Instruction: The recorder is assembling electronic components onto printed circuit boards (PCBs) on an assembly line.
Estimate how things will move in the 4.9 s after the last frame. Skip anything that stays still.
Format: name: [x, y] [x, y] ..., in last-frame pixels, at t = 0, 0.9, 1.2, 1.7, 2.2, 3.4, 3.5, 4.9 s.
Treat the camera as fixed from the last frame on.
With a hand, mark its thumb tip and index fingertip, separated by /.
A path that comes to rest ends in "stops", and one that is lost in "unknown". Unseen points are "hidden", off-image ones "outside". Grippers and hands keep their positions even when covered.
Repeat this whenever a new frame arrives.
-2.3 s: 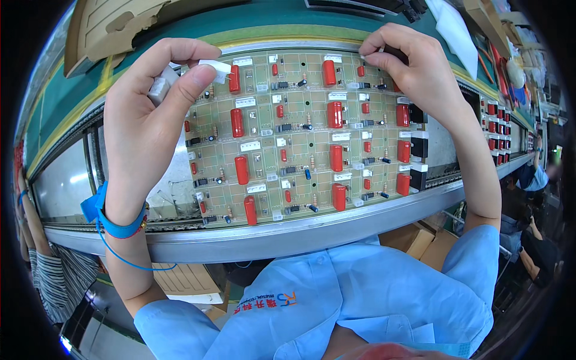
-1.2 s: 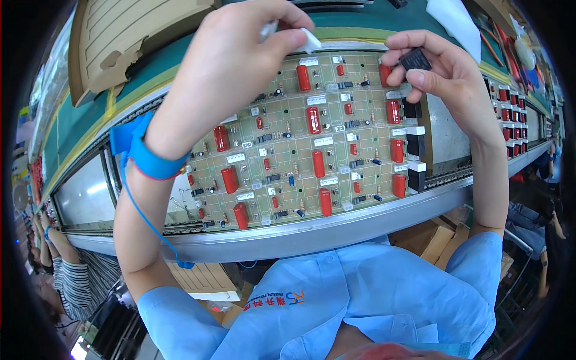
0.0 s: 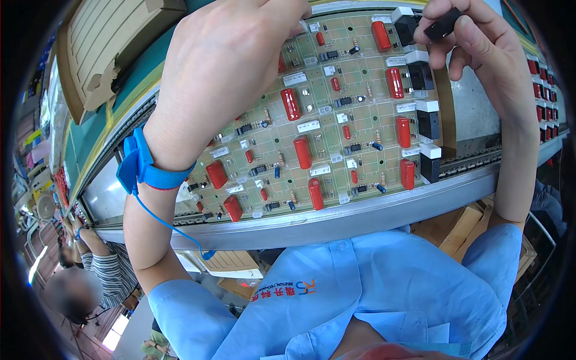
small white block component: [301, 27] [290, 26] stops
small white block component: hidden hidden [196, 33] [150, 116] [154, 118] [163, 121] [163, 121] [223, 97]
small white block component: hidden hidden hidden [169, 120] [147, 131] [161, 130] [161, 130] [176, 107]
small white block component: hidden hidden hidden [157, 153] [157, 172] hidden hidden hidden
black relay: [442, 24] [432, 23] [398, 30] [329, 16] [325, 16] [313, 41] [314, 41] [299, 39]
left hand: [285, 30]/[284, 22] [285, 36]/[285, 25] [229, 24]/outside [158, 106]/[183, 77] [151, 122]/[185, 80] [165, 122]/[195, 86] [165, 122]/[195, 87] [220, 108]/[228, 82]
right hand: [450, 20]/[425, 9] [428, 21]/[416, 8] [417, 29]/[397, 9] [347, 11]/outside [343, 24]/[324, 2] [331, 55]/[332, 24] [331, 55]/[331, 24] outside

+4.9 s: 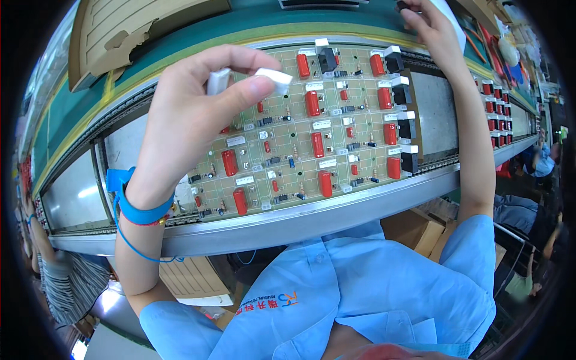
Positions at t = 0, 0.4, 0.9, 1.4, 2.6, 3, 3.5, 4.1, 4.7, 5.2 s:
small white block component: [275, 80] [322, 78] [328, 81] hidden [328, 78] stops
small white block component: [218, 81] hidden hidden hidden [262, 97] [265, 93] [276, 95] [291, 107] [326, 115] [332, 116]
black relay: [404, 6] [426, 52] hidden hidden hidden [335, 99] stops
left hand: [268, 89]/[269, 74] [322, 81]/[325, 64] [322, 80]/[329, 70] [319, 80]/[341, 74] [241, 83]/[273, 87] [238, 85]/[267, 80] [255, 91]/[270, 78] [282, 109]/[285, 96] [317, 119]/[324, 104] [319, 120]/[326, 111]
right hand: [403, 12]/[399, 5] [436, 36]/[425, 37] [429, 48]/[420, 32] [424, 58]/[417, 44] unknown

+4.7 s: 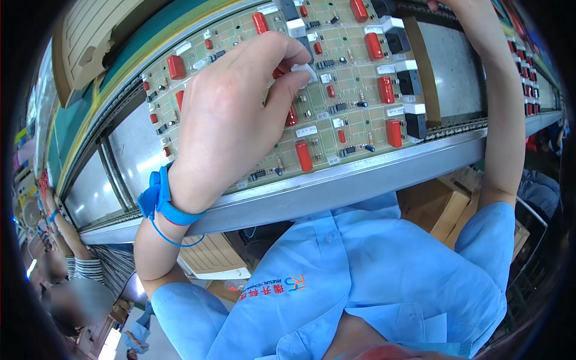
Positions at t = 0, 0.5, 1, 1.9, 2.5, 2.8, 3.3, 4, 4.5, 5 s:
small white block component: [304, 72] [311, 73] [317, 81] [319, 74] stops
small white block component: hidden hidden hidden [193, 75] [211, 51] [220, 35] [224, 56] [314, 117] stops
black relay: hidden hidden hidden [360, 77] [338, 98] [333, 97] [331, 90] stops
left hand: [296, 79]/[300, 59] [297, 79]/[302, 68] [303, 83]/[307, 74] [202, 67]/[211, 40] [212, 53]/[222, 42] [222, 53]/[233, 39] [211, 77]/[221, 39] [302, 134]/[312, 99] [304, 126]/[314, 111] [294, 135]/[312, 124]
right hand: outside outside outside [371, 91]/[348, 51] [354, 117]/[334, 91] [352, 111]/[327, 88] unknown

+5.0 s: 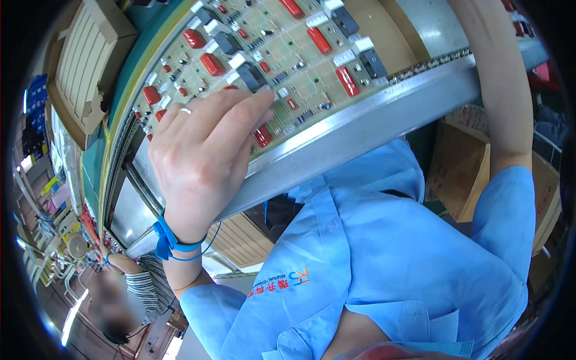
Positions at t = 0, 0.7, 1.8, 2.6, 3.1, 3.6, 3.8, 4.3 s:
circuit board panel with red capacitors: [220, 83] [220, 83] [220, 83] [220, 83] [233, 84] [243, 74] [270, 53] [256, 49]
small white block component: [214, 26] [214, 26] [214, 26] [214, 26] [227, 28] [257, 12] outside outside
small white block component: [239, 59] [239, 59] [239, 59] [239, 59] [245, 63] [282, 43] [323, 21] [317, 22]
small white block component: [267, 91] [288, 87] [288, 87] [288, 87] [274, 101] [310, 83] [350, 63] [344, 65]
black relay: [206, 15] hidden hidden hidden hidden outside outside outside
black relay: [227, 42] [227, 42] [227, 42] [227, 42] [235, 42] [267, 25] [305, 1] [299, 2]
black relay: [251, 76] [251, 76] [251, 76] [251, 76] [255, 80] [293, 59] [334, 39] [326, 38]
black relay: hidden [353, 81] [376, 87] [379, 81] [250, 130] [309, 104] [355, 82] [353, 82]
left hand: [253, 114]/[259, 100] [144, 108]/[142, 95] [155, 131]/[145, 109] [162, 126]/[154, 108] [130, 116]/[136, 138] [170, 105]/[171, 135] [189, 89]/[180, 123] unknown

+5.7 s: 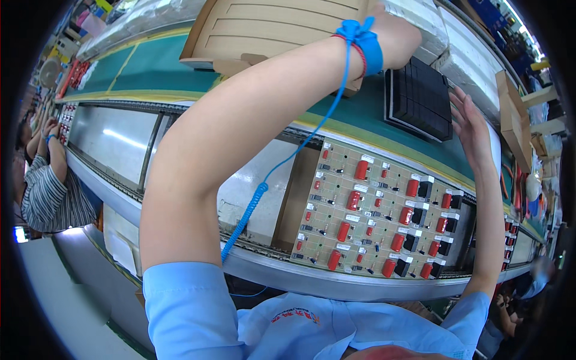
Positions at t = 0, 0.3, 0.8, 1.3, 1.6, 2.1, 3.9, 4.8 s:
black relay: hidden hidden hidden hidden [318, 43] [380, 81] hidden [372, 63]
left hand: [400, 46]/[398, 47] [387, 52]/[391, 50] [400, 52]/[407, 49] outside/[332, 0] [338, 45]/[340, 35] [360, 87]/[378, 28] [389, 36]/[399, 31] [253, 5]/[219, 2]
right hand: [470, 98]/[454, 88] [470, 105]/[456, 97] [467, 104]/[454, 96] [482, 89]/[469, 81] [482, 90]/[470, 81] [490, 114]/[477, 102] [481, 172]/[483, 148] [474, 183]/[479, 153]

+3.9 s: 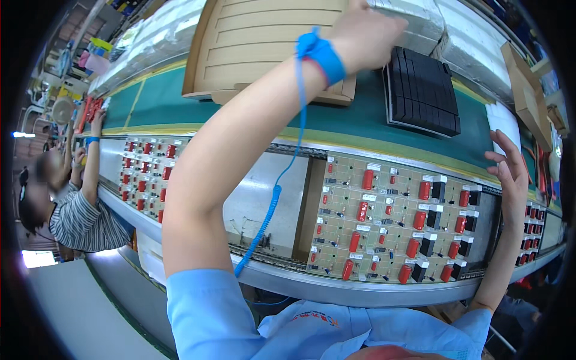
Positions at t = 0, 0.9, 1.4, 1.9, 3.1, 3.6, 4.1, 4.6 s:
slotted cardboard divider sheet: [265, 43] [275, 36] [275, 35] [265, 30] [73, 261] [201, 264] [216, 292] [216, 292]
left hand: [378, 32]/[388, 23] [243, 25]/[211, 28] [247, 5]/[205, 13] outside [60, 303]/[61, 292] [174, 295]/[174, 291] [150, 201]/[146, 190] [324, 67]/[296, 48]
right hand: [498, 162]/[498, 133] [491, 176]/[494, 141] [483, 177]/[487, 144] [481, 181]/[488, 143] [485, 135]/[486, 109] [487, 126]/[488, 103] [483, 155]/[487, 126] [484, 166]/[488, 136]

